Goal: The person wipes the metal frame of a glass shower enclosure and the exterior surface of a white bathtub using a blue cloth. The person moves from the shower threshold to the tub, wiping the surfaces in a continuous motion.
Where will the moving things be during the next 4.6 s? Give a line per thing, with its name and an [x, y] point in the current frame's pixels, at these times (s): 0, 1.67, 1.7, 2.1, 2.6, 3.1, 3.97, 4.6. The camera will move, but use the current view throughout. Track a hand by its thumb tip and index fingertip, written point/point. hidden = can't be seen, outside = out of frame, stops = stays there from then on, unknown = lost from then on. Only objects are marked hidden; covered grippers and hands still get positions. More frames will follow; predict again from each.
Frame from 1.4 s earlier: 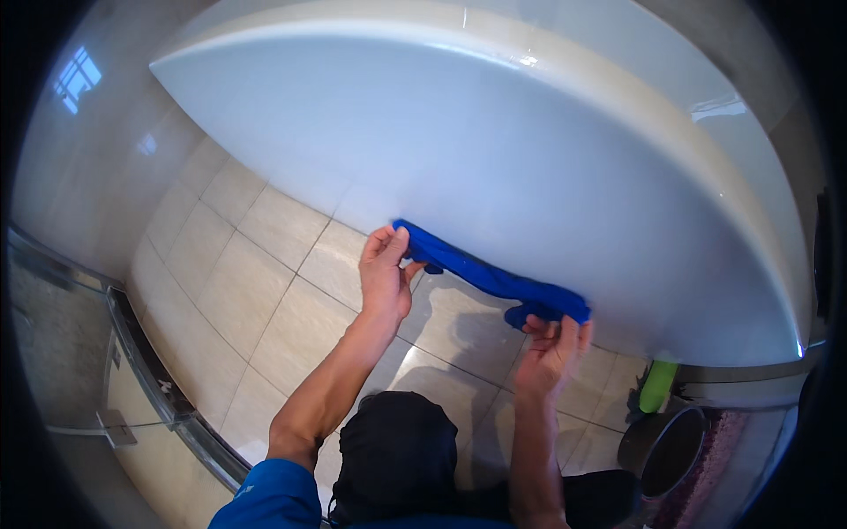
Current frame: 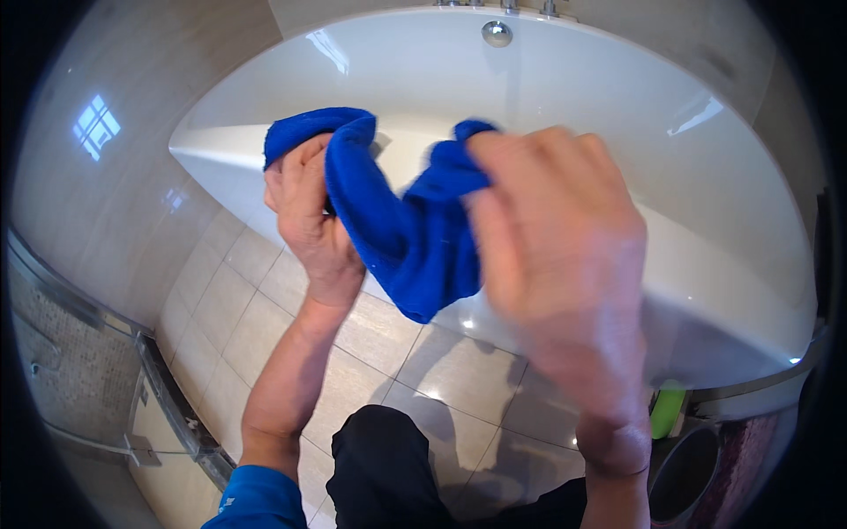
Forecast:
blue cloth: [404, 238] [534, 195] [537, 196] [556, 250] [372, 230] [358, 211] [328, 197] [280, 184]
left hand: [372, 172]/[357, 140] [479, 138]/[480, 138] [481, 139]/[479, 141] [484, 180]/[486, 168] [310, 173]/[314, 153] [333, 183]/[333, 161] [320, 197]/[302, 178] [266, 183]/[248, 174]
right hand: [501, 202]/[491, 150] [645, 189]/[649, 205] [650, 190]/[653, 206] [634, 236]/[638, 218] [437, 218]/[457, 194] [385, 201]/[404, 191] [375, 209]/[394, 198] [324, 184]/[339, 173]

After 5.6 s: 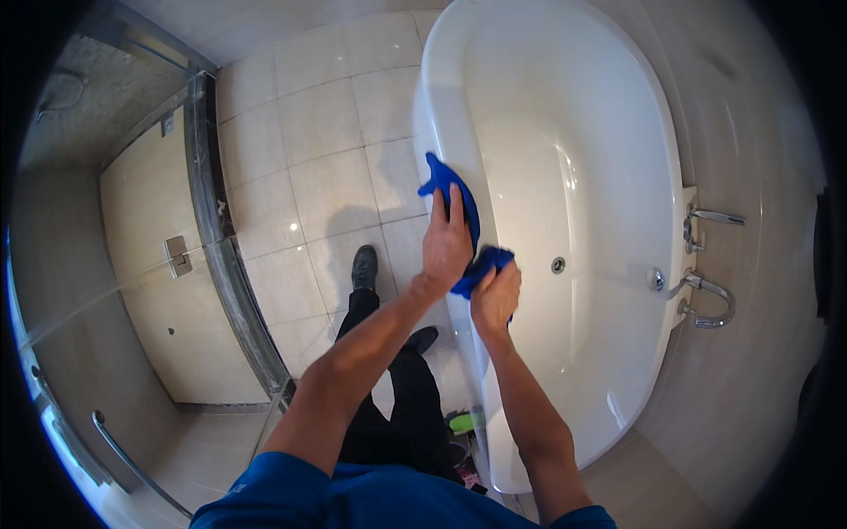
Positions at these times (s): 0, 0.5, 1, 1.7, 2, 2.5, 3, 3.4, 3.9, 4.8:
blue cloth: [470, 231] [461, 137] [469, 221] [475, 303] [456, 202] [454, 181] [473, 318] [458, 228] [430, 113] [432, 52]
left hand: [461, 221]/[449, 184] [453, 128]/[430, 86] [464, 216]/[434, 184] [464, 312]/[468, 303] [454, 218]/[457, 203] [459, 224]/[459, 218] [480, 355]/[482, 343] [460, 273]/[461, 273] [438, 123]/[449, 123] [422, 90]/[425, 98]
right hand: [489, 268]/[504, 260] [468, 150]/[482, 144] [476, 232]/[494, 213] [478, 305]/[502, 278] [458, 187]/[482, 156] [448, 137]/[470, 103] [475, 309]/[479, 277] [455, 209]/[454, 166] [438, 99]/[472, 70] [441, 40]/[495, 32]

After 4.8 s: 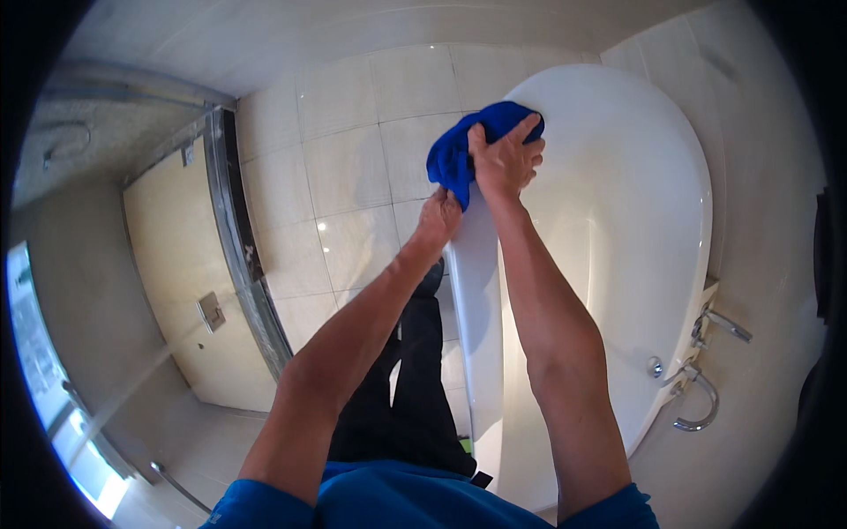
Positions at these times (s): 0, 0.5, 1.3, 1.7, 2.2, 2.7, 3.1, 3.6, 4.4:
blue cloth: [466, 139] [476, 120] [455, 203] [484, 159] [467, 181] [459, 215] [488, 180] [482, 165] [492, 157]
left hand: [452, 185]/[455, 186] [454, 162]/[457, 165] [458, 246]/[457, 226] [478, 179]/[473, 203] [457, 220]/[465, 224] [456, 227]/[464, 239] [471, 204]/[475, 209] [471, 197]/[472, 199] [474, 175]/[481, 175]
right hand: [476, 130]/[540, 120] [491, 105]/[550, 115] [458, 189]/[522, 182] [494, 141]/[549, 132] [471, 170]/[521, 140] [457, 219]/[505, 189] [485, 177]/[542, 155] [479, 160]/[530, 136] [514, 126]/[507, 95]

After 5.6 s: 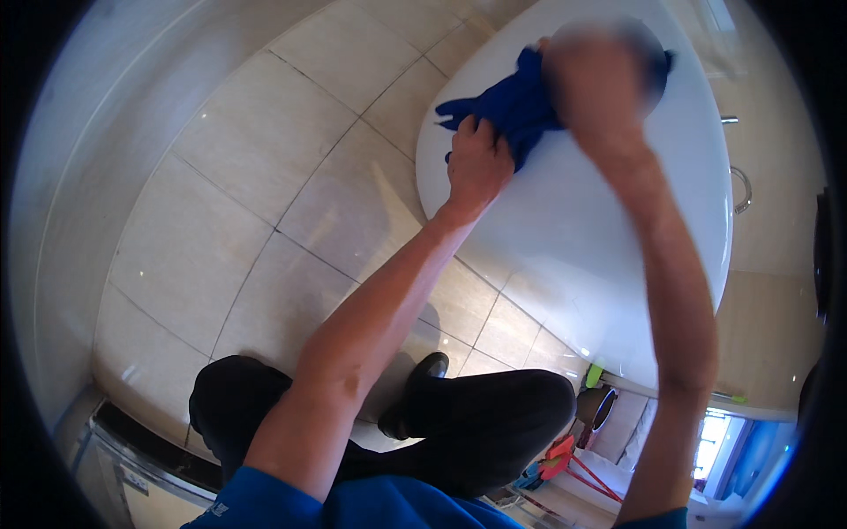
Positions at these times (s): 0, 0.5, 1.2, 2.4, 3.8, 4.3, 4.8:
blue cloth: [527, 106] [497, 122] [472, 198] [565, 274] [606, 268] [575, 289] [555, 296]
left hand: [504, 137]/[495, 127] [484, 155]/[479, 132] [439, 206]/[453, 198] [572, 277]/[580, 245] [613, 250]/[628, 227] [567, 269]/[582, 263] [549, 277]/[568, 270]
right hand: [567, 67]/[558, 57] [529, 107]/[524, 99] [467, 241]/[471, 231] [583, 312]/[597, 308] [639, 319]/[644, 316] [598, 315]/[599, 312] [574, 302]/[584, 300]

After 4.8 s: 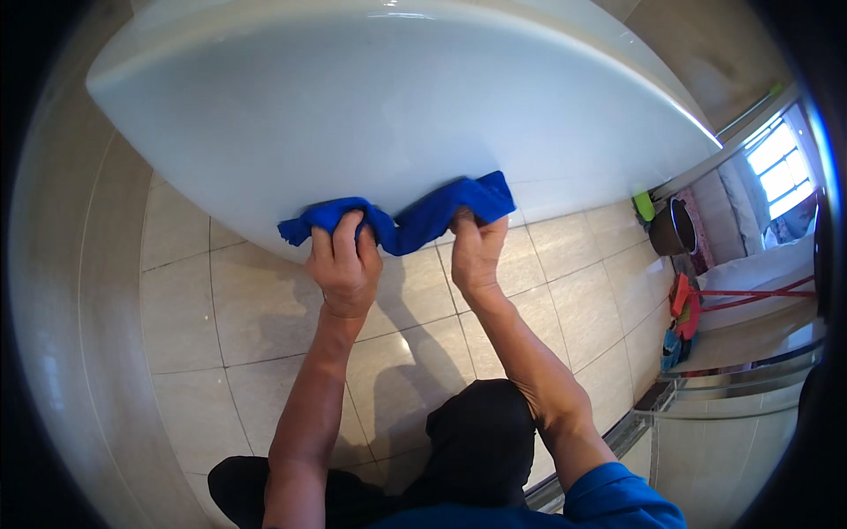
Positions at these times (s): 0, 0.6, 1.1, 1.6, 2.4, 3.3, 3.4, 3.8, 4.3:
blue cloth: [400, 227] [392, 226] [350, 220] [364, 231] [397, 243] [424, 252] [409, 256] [355, 269] [372, 264]
left hand: [363, 224]/[351, 205] [366, 224]/[363, 208] [331, 218]/[297, 204] [321, 217]/[300, 209] [343, 243]/[336, 239] [387, 258]/[378, 257] [368, 265]/[357, 262] [308, 273]/[304, 266] [323, 274]/[316, 265]
right hand: [453, 201]/[461, 187] [429, 211]/[441, 202] [385, 222]/[385, 199] [431, 213]/[441, 205] [454, 222]/[458, 212] [463, 243]/[465, 228] [448, 248]/[449, 236] [393, 256]/[391, 258] [411, 254]/[408, 252]

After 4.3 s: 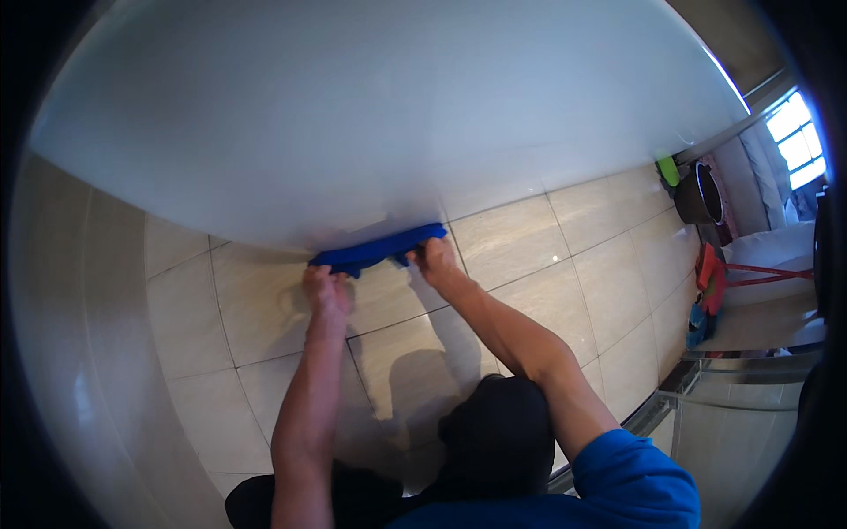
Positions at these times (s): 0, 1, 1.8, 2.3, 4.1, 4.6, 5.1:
blue cloth: [379, 249] [301, 236] [252, 230] [270, 232] [163, 168] [206, 204] [205, 201]
left hand: [327, 264]/[319, 255] [231, 230]/[215, 219] [215, 212]/[203, 207] [220, 205]/[211, 202] [213, 207]/[195, 203] [249, 204]/[223, 201] [237, 193]/[211, 196]
right hand: [419, 234]/[417, 232] [346, 222]/[333, 194] [298, 172]/[240, 150] [305, 192]/[258, 172] [141, 191]/[130, 189] [186, 219]/[190, 207] [177, 203]/[179, 194]

